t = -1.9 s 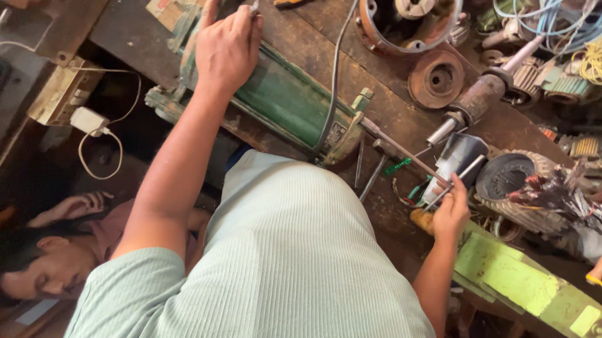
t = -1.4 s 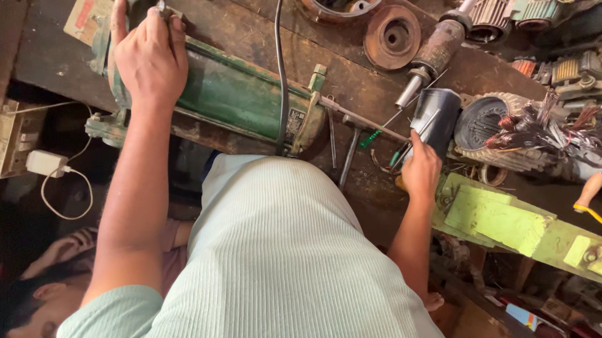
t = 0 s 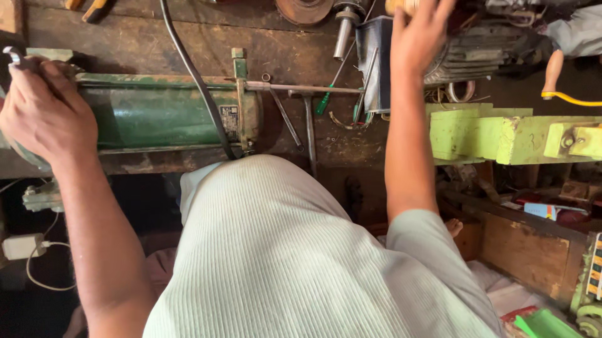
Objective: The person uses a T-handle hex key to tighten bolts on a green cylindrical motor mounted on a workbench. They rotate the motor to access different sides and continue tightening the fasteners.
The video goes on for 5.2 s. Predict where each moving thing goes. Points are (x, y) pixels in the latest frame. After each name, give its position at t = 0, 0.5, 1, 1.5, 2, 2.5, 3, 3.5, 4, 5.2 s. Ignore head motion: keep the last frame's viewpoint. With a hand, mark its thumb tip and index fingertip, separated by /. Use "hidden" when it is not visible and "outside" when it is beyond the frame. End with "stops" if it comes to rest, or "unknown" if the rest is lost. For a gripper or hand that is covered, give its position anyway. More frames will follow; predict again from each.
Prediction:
green cylindrical pump motor: (127, 115) (127, 115) (127, 115) (127, 115) (127, 115) (127, 115) (126, 117) (117, 111) (102, 113) (98, 108)
long T-handle socket wrench: (315, 89) (315, 89) (315, 91) (322, 91) (319, 91) (325, 82) (328, 83) (334, 82) (328, 83) (342, 89)
small silver spanner: (13, 56) (18, 62) (22, 56) (27, 51) (24, 47) (32, 40) (32, 35) (44, 38) (25, 32) (42, 40)
orange-tan thread spool: (400, 6) (394, 1) outside outside stops
left hand: (42, 76)/(50, 76) (50, 82)/(53, 83) (45, 80)/(44, 74) (40, 63)/(43, 64) (37, 49)/(43, 60) (41, 41)/(49, 60) (53, 40)/(36, 34) (52, 37)/(43, 50) (41, 36)/(24, 27) (55, 39)/(40, 49)
right hand: (398, 10)/outside (387, 4)/outside (375, 66)/(377, 55) (372, 91)/(367, 76) (351, 103)/(362, 79) (377, 67)/(363, 82) (390, 67)/(372, 78) (387, 61)/(377, 80) (383, 66)/(392, 66) (391, 72)/(407, 61)

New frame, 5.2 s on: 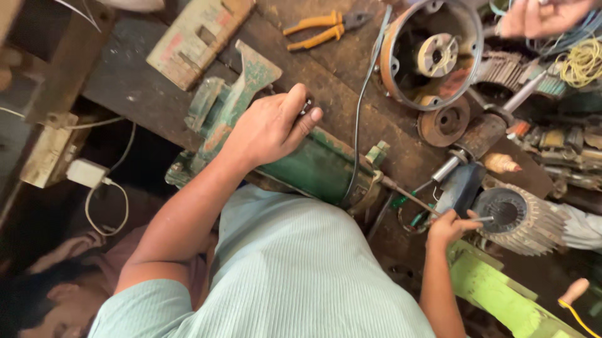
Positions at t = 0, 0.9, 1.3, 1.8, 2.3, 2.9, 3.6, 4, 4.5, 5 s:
long T-handle socket wrench: (417, 201) (411, 207) (409, 209) (407, 201) (408, 209) (412, 222) (411, 202) (420, 210) stops
small silver spanner: (307, 107) (302, 112) (302, 113) (300, 102) (296, 102) (299, 114) hidden hidden (388, 247) (406, 200)
left hand: (320, 115)/(298, 108) (311, 116)/(295, 113) (311, 119)/(294, 116) (307, 103)/(298, 108) (305, 104)/(291, 116) (307, 128)/(293, 132) (316, 85)/(303, 95) (355, 208)/(341, 201) (391, 251)/(384, 238) (266, 212)/(264, 205)
right hand: (456, 210)/(472, 210) (453, 218)/(471, 215) (454, 217)/(473, 216) (451, 210)/(470, 211) (453, 218)/(473, 216) (455, 228)/(473, 225) (456, 212)/(455, 208) (437, 246)/(436, 242) (391, 246)/(395, 236) (402, 209)/(410, 199)

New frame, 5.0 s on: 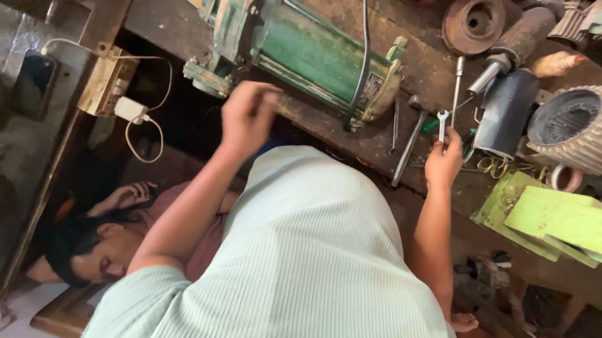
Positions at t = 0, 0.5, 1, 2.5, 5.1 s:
green cylindrical pump motor: (301, 52) (296, 49) (296, 51) (293, 39) (301, 15)
small silver spanner: (442, 127) (449, 107) stops
left hand: (275, 96)/(273, 89) (202, 84)/(201, 61) (198, 80)/(205, 72) (183, 20)/(172, 41) outside
right hand: (439, 141)/(448, 128) (381, 118)/(390, 113) (360, 123)/(389, 117) (389, 83)/(381, 76) (373, 145)/(363, 146)

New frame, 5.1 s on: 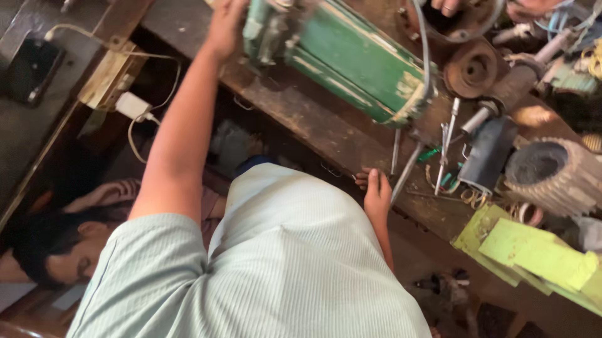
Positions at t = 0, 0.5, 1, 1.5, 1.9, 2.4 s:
green cylindrical pump motor: (334, 52) (327, 71) stops
wooden drawer: hidden hidden (250, 103) (256, 107) (239, 143) (246, 151)
left hand: outside (220, 129)/(219, 128) (256, 124)/(254, 115) (261, 128)/(248, 105) (234, 171)/(216, 154) (236, 176)/(221, 173)
right hand: (374, 171)/(363, 170) (312, 147)/(319, 147) (312, 158)/(309, 153) (314, 158)/(310, 154) stops

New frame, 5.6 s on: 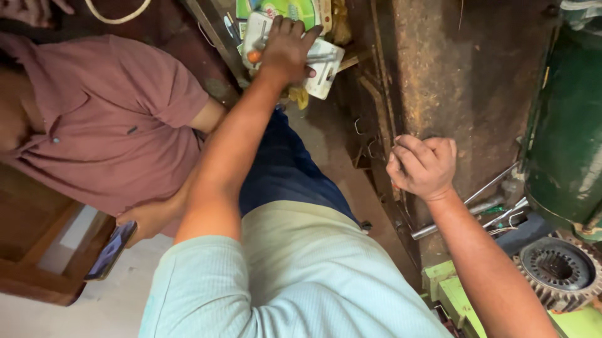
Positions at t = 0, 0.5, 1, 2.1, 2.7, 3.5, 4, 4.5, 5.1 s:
wooden drawer: (273, 47) (273, 47) (273, 47) (273, 47) (273, 47) outside (348, 9) hidden hidden
white blister pack with metal tool: (296, 58) (294, 49) (294, 49) (294, 49) (296, 38) (279, 26) hidden hidden hidden
flat grey-green rectangular pad: hidden hidden hidden (426, 194) (573, 169) hidden hidden hidden hidden
right hand: (394, 152)/(395, 149) (395, 153)/(396, 151) (394, 151)/(395, 148) (427, 222)/(441, 205) (589, 179)/(582, 170) (403, 160)/(414, 163) (405, 159)/(420, 162) (433, 174)/(431, 173) (422, 173)/(424, 172)

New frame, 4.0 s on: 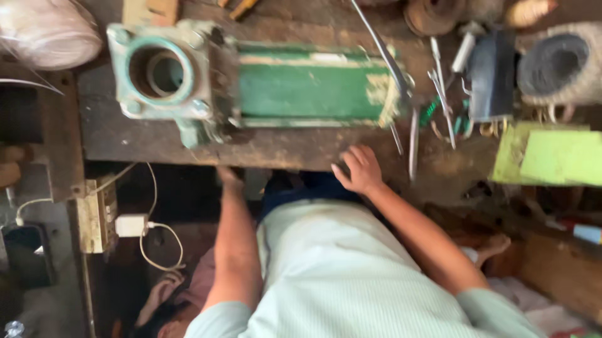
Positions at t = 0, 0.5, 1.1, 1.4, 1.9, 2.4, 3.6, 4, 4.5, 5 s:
wooden drawer: (226, 169) hidden hidden hidden hidden (223, 171) (218, 184) (219, 184) (219, 179) hidden
left hand: (209, 140)/(222, 126) (209, 186)/(210, 183) (270, 159)/(243, 147) (239, 154)/(229, 146) (236, 159)/(229, 156) (241, 161)/(232, 147) (217, 155)/(204, 147) (235, 170)/(214, 156) (224, 158)/(210, 165) (240, 178)/(232, 173)
right hand: (333, 166)/(342, 156) (352, 155)/(354, 153) (347, 161)/(351, 157) (348, 145)/(349, 142) (345, 143)/(353, 141) (344, 148)/(355, 147) (338, 147)/(348, 150) (337, 148)/(347, 151) (337, 146)/(347, 146) (338, 152)/(348, 151)

